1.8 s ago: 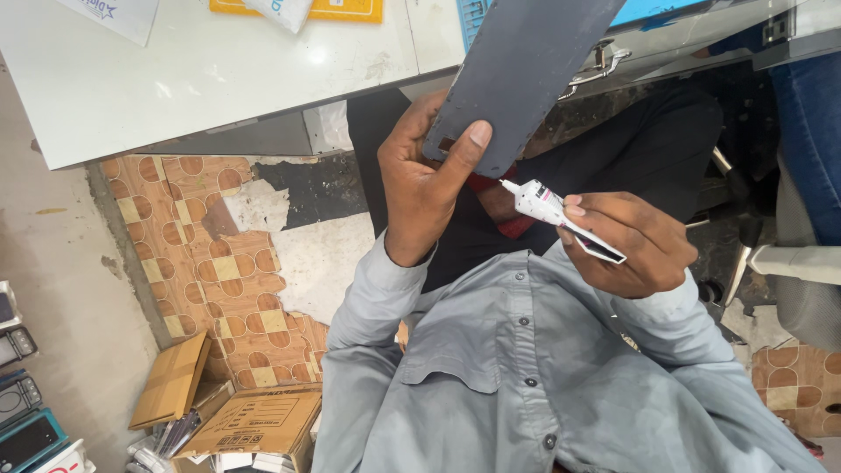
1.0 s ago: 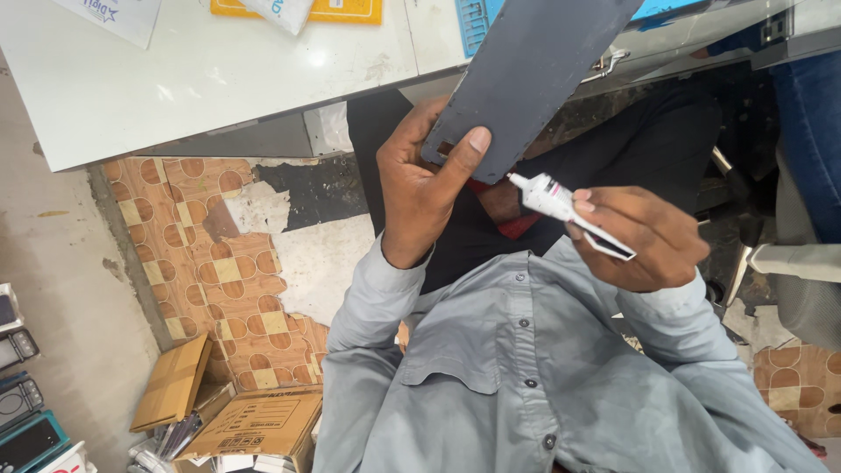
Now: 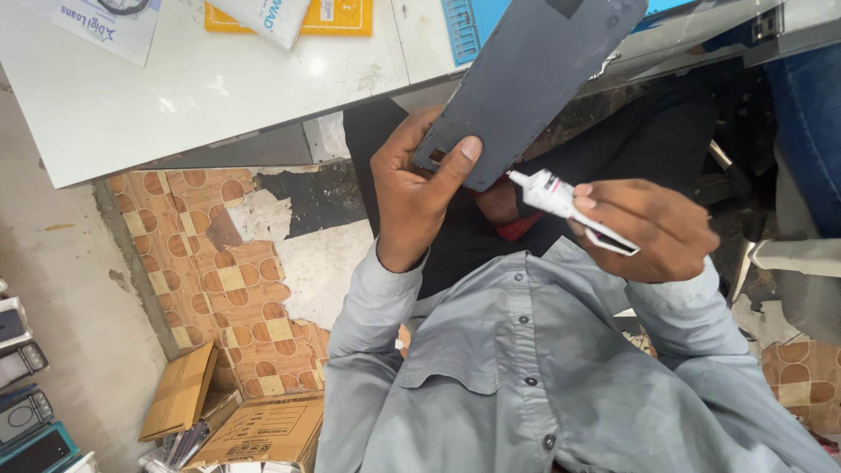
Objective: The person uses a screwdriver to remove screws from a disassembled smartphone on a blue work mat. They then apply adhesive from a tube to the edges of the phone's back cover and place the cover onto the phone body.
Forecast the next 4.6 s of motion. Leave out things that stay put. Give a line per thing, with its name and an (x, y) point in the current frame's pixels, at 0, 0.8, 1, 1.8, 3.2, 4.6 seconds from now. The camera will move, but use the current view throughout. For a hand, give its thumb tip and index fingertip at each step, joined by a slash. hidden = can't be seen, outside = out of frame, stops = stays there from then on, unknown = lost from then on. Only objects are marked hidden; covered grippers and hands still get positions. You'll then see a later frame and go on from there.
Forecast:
phone back cover, white outside and dark gray inside: (527, 75) (522, 82) (522, 82) (519, 84) (512, 87) (511, 90)
white adhesive tube: (568, 206) (590, 188) (582, 193) (608, 173) (632, 152) (662, 124)
left hand: (473, 145)/(467, 112) (469, 148)/(463, 115) (469, 148)/(462, 117) (468, 148)/(462, 118) (465, 152)/(455, 121) (460, 151)/(451, 121)
right hand: (570, 202)/(587, 193) (582, 191)/(603, 181) (585, 193)/(603, 183) (602, 177)/(627, 170) (623, 154)/(650, 147) (653, 127)/(690, 120)

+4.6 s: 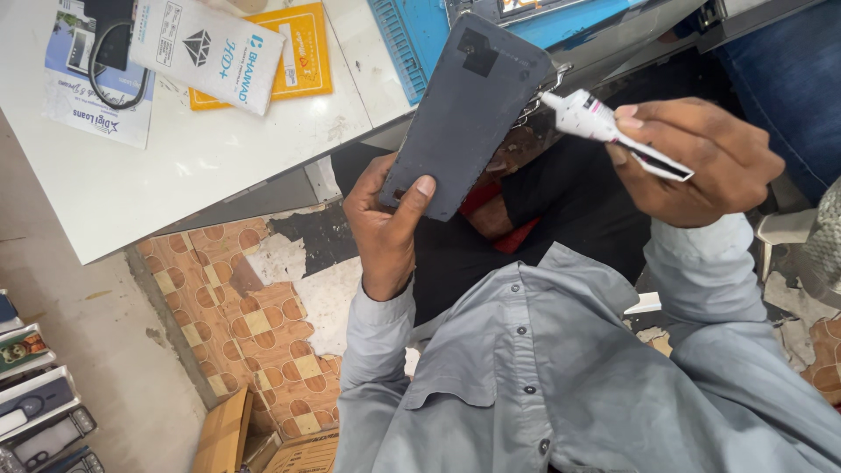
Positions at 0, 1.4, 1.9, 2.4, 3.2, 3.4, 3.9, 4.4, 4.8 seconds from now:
phone back cover, white outside and dark gray inside: (467, 118) (443, 211) (446, 189) (412, 172) (431, 126) (423, 124) (410, 124) stops
white adhesive tube: (607, 130) (543, 147) (535, 181) (534, 173) (557, 220) (550, 219) (552, 217) (541, 219) (544, 219)
left hand: (428, 181)/(418, 154) (407, 226)/(405, 170) (404, 205)/(382, 124) (407, 184)/(398, 171) (423, 154)/(413, 135) (421, 155)/(411, 133) (408, 155)/(399, 137) (405, 155)/(397, 138) (400, 157)/(395, 142)
right hand: (601, 133)/(629, 123) (553, 149)/(549, 128) (496, 204)/(497, 179) (508, 187)/(510, 151) (563, 221)/(577, 204) (553, 218)/(569, 203) (553, 219)/(564, 200) (548, 220)/(557, 204) (547, 216)/(556, 204)

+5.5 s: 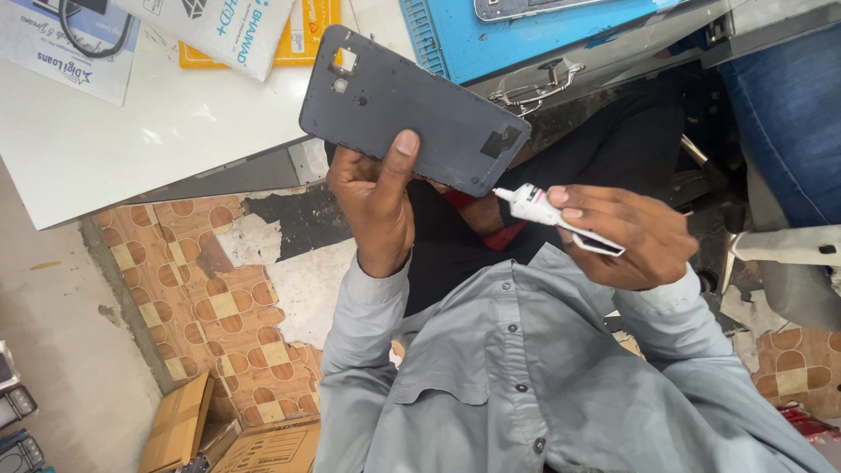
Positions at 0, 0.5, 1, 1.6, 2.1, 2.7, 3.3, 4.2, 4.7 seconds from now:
phone back cover, white outside and dark gray inside: (413, 114) (411, 116) (410, 119) (408, 120) (408, 121) (408, 122) (415, 126) (505, 133) (464, 68)
white adhesive tube: (552, 215) (559, 208) (553, 215) (566, 200) (572, 193) (586, 177) (600, 169) (558, 161) (585, 185)
left hand: (405, 140)/(394, 122) (401, 140)/(391, 123) (401, 141)/(391, 123) (399, 145)/(388, 126) (400, 143)/(390, 125) (399, 145)/(388, 124) (407, 151)/(400, 132) (490, 166)/(495, 139) (447, 126)/(448, 89)
right hand: (552, 218)/(570, 202) (557, 208)/(575, 194) (556, 211)/(577, 198) (567, 198)/(589, 183) (572, 193)/(595, 178) (584, 179)/(609, 167) (602, 166)/(626, 149) (524, 160)/(526, 142) (597, 193)/(611, 163)

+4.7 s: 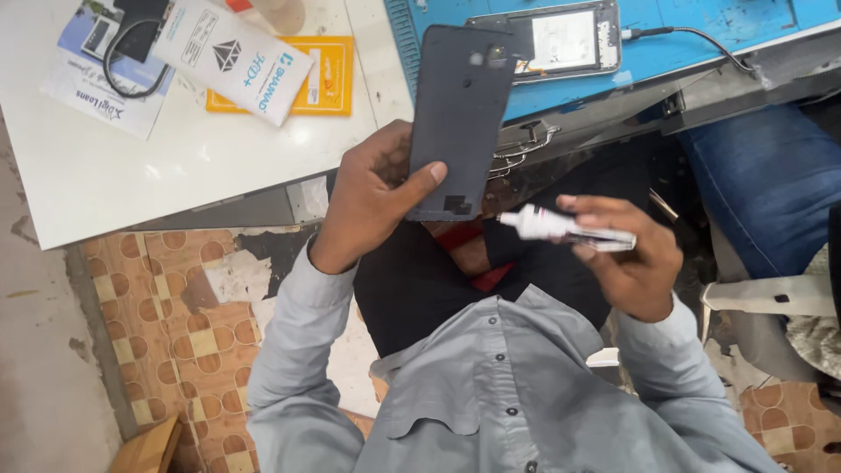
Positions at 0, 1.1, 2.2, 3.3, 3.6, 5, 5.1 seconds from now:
phone back cover, white outside and dark gray inside: (457, 124) (482, 126) (484, 136) (490, 151) (492, 156) (495, 172) (495, 173)
white adhesive tube: (562, 229) (542, 252) (544, 255) (553, 254) (558, 250) (579, 236) (583, 234)
left hand: (441, 171)/(443, 140) (452, 177)/(460, 138) (454, 184)/(460, 149) (457, 197)/(466, 162) (457, 202)/(466, 158) (461, 213)/(471, 178) (460, 214)/(470, 181)
right hand: (573, 236)/(584, 209) (540, 256)/(561, 238) (544, 258)/(564, 240) (552, 257)/(571, 240) (557, 250)/(579, 236) (577, 234)/(602, 221) (578, 236)/(604, 221)

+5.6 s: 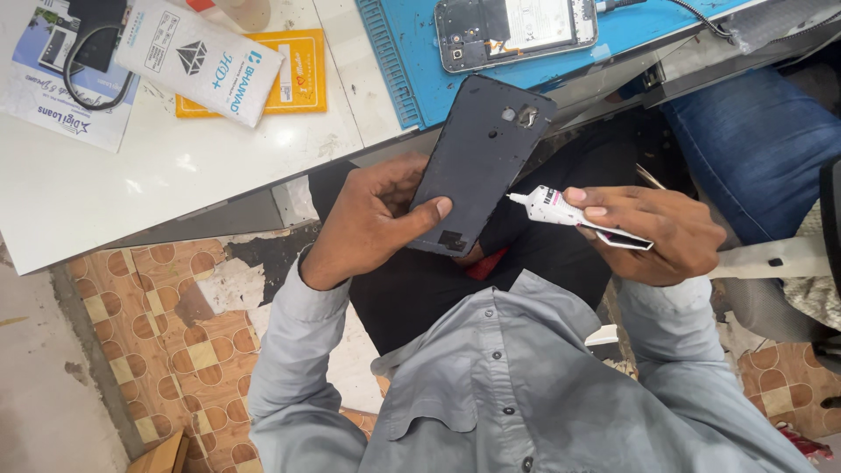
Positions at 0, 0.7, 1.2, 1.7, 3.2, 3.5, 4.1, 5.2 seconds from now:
phone back cover, white outside and dark gray inside: (477, 166) (476, 170) (476, 173) (476, 176) (480, 182) (481, 183) (484, 188) (84, 304)
white adhesive tube: (573, 215) (580, 208) (594, 196) (599, 192) (629, 168) (635, 166) (633, 166) hidden
left hand: (444, 209)/(451, 170) (444, 210)/(451, 174) (443, 212)/(450, 175) (442, 214)/(449, 175) (445, 219)/(453, 188) (447, 220)/(453, 191) (448, 223)/(457, 192) (126, 315)/(105, 297)
right hand: (574, 215)/(599, 200) (580, 210)/(611, 193) (592, 198)/(622, 182) (600, 193)/(632, 178) (630, 175)/(665, 157) (637, 173)/(670, 155) (636, 172)/(672, 154) unknown

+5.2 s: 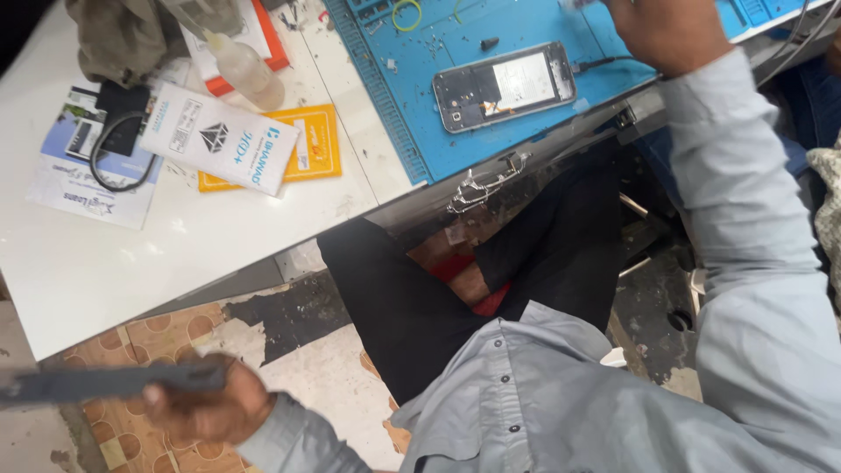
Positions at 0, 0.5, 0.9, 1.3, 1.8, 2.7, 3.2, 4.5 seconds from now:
phone back cover, white outside and dark gray inside: (105, 384) (116, 379) (267, 277) (461, 255) (547, 200) (544, 180) (363, 102) (505, 106)
left hand: (148, 390)/(125, 374) (171, 376)/(141, 367) (304, 277)/(284, 260) (486, 249)/(471, 227) (436, 196)/(413, 151) (518, 227)/(497, 142) (365, 162)/(315, 89) (484, 153)/(463, 85)

